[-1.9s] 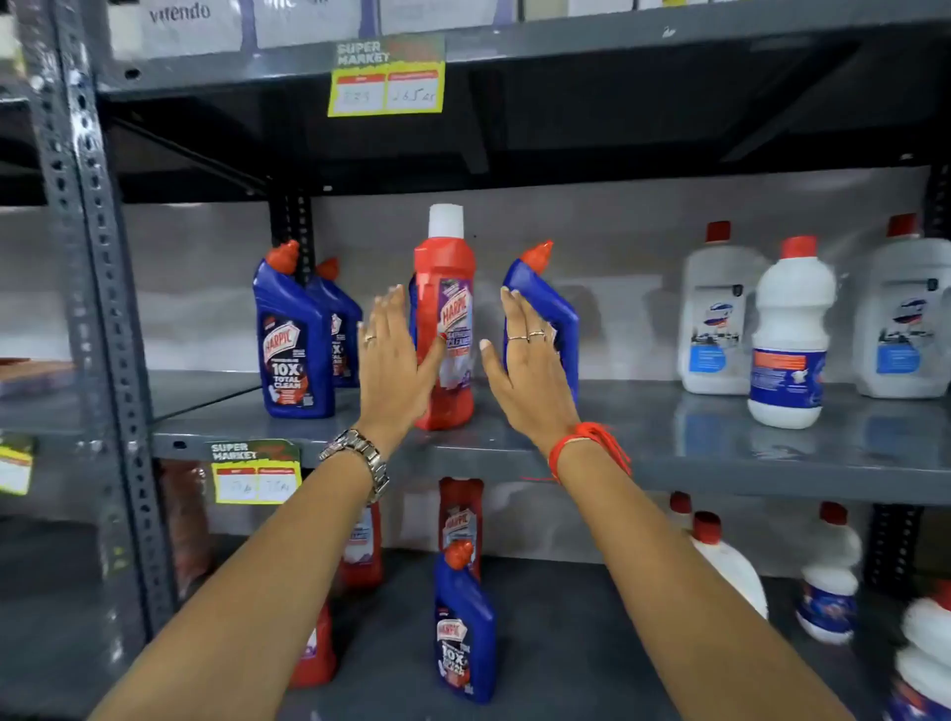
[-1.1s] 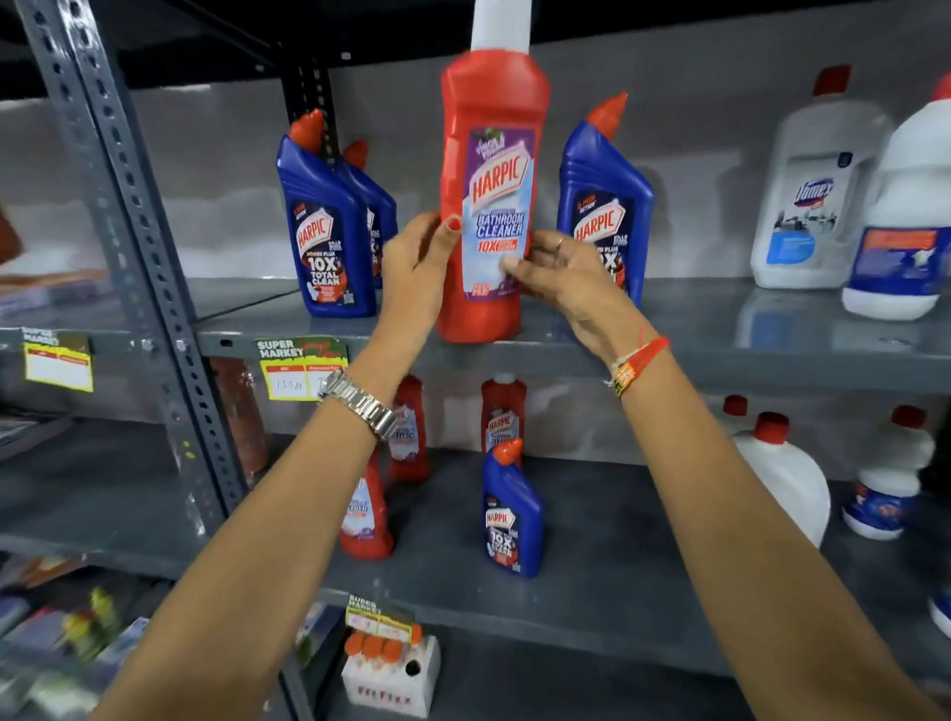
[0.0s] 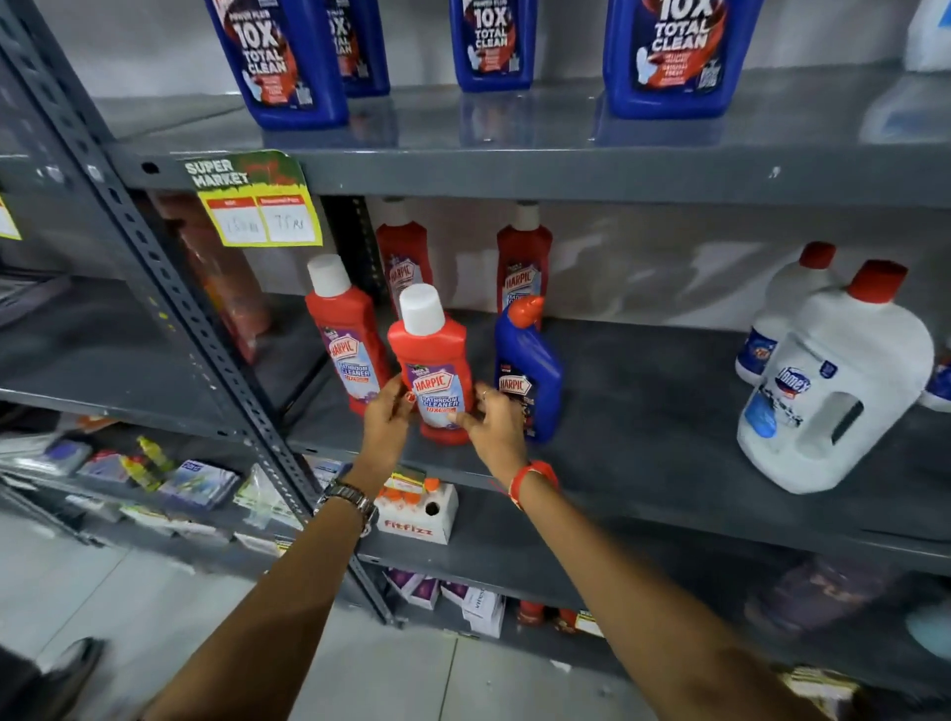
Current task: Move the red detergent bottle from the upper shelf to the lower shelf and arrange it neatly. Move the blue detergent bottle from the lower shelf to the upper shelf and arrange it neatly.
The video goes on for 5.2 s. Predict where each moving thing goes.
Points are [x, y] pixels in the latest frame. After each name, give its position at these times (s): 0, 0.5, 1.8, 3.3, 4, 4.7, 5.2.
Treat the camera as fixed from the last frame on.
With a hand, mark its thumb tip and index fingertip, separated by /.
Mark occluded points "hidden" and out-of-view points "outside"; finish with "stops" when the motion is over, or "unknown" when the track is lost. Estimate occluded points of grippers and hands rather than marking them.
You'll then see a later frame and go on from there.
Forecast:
red Harpic bottle with white cap: [432, 372] [426, 362] [426, 362] [426, 362] [474, 363] [509, 365] [509, 365]
blue Harpic bottle with orange cap: [529, 375] [529, 375] [572, 301] outside outside outside outside
left hand: [412, 401]/[416, 379] [414, 390]/[410, 367] [512, 246]/[530, 216] [343, 284]/[339, 259] [450, 382]/[443, 356] [435, 283]/[446, 248] [453, 97]/[438, 60]
right hand: [450, 416]/[455, 388] [517, 400]/[527, 381] [618, 349]/[634, 266] [509, 312]/[496, 286] [492, 390]/[499, 361] [530, 287]/[535, 257] [511, 89]/[537, 51]

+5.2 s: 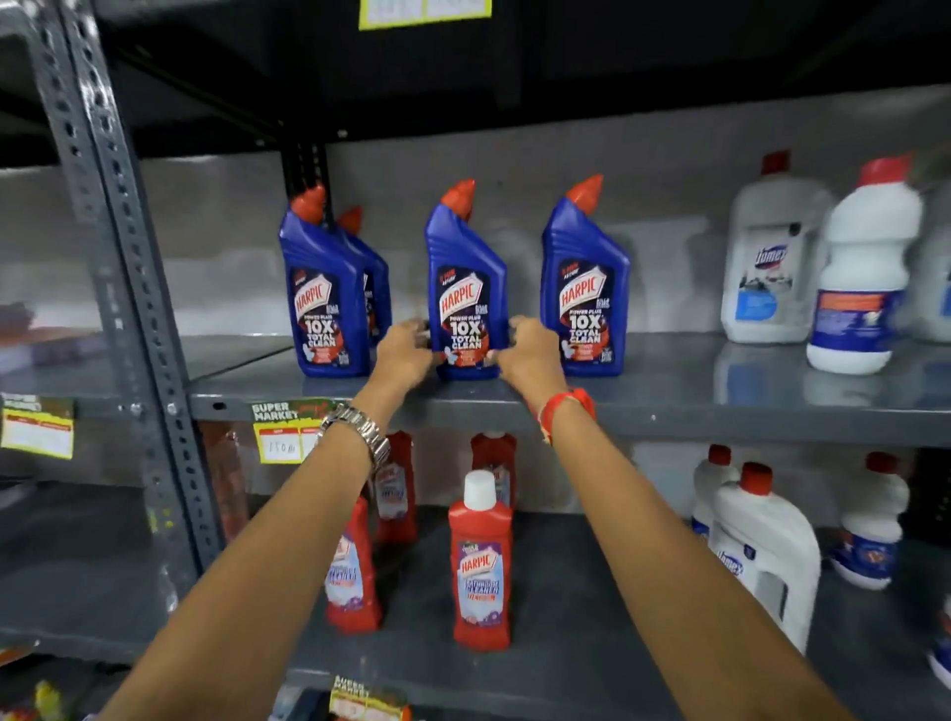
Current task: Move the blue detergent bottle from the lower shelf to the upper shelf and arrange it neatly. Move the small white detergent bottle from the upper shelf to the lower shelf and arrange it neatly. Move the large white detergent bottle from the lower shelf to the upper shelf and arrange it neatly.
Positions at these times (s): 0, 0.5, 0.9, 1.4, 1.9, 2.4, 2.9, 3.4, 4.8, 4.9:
small white Rin bottle with red cap: [862, 271] [862, 271] [862, 271] [874, 273] [925, 266] [736, 563] [665, 592] [708, 604] stops
large white Domex bottle with red cap: [764, 562] [764, 562] [764, 562] [764, 562] [764, 562] [764, 562] [764, 562] [761, 562] [894, 401] [920, 315]
left hand: [447, 363]/[437, 340] [440, 315]/[417, 293] [720, 206]/[719, 203] [913, 258]/[882, 263] [923, 263]/[907, 271] [743, 598]/[717, 547] [665, 608]/[644, 578] [764, 569]/[753, 544] [915, 402]/outside [948, 310]/outside
right hand: [486, 361]/[500, 339] [519, 341]/[529, 316] [859, 269]/[873, 218] [872, 354]/[865, 325] [898, 389]/[904, 336] [706, 650]/[714, 589] [651, 665]/[659, 617] [791, 613]/[817, 593] outside outside

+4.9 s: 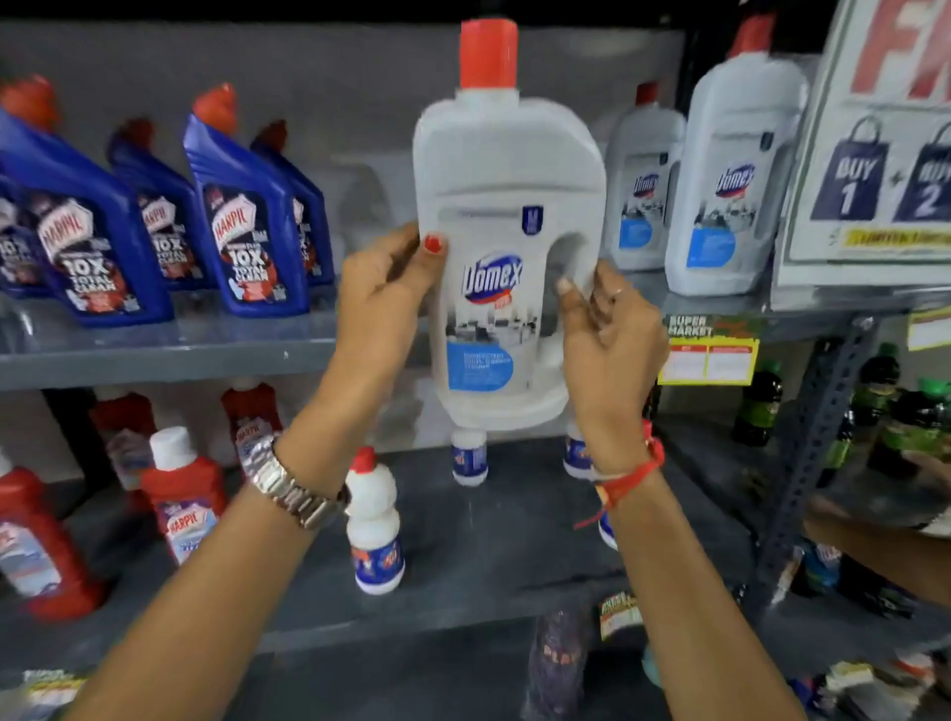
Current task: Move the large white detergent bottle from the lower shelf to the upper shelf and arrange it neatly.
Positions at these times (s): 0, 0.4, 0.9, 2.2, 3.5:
small white Rin bottle with red cap: [373, 523] [373, 523] [373, 523] [399, 509] [479, 489]
large white Domex bottle with red cap: [505, 245] [482, 151] [472, 188] [493, 267] [493, 267]
left hand: [437, 237]/[460, 233] [436, 99]/[450, 134] [435, 157]/[429, 167] [400, 526]/[386, 511] [443, 295]/[436, 271]
right hand: [560, 277]/[567, 274] [526, 166]/[545, 191] [512, 201]/[519, 195] [387, 581]/[409, 554] [531, 343]/[535, 323]

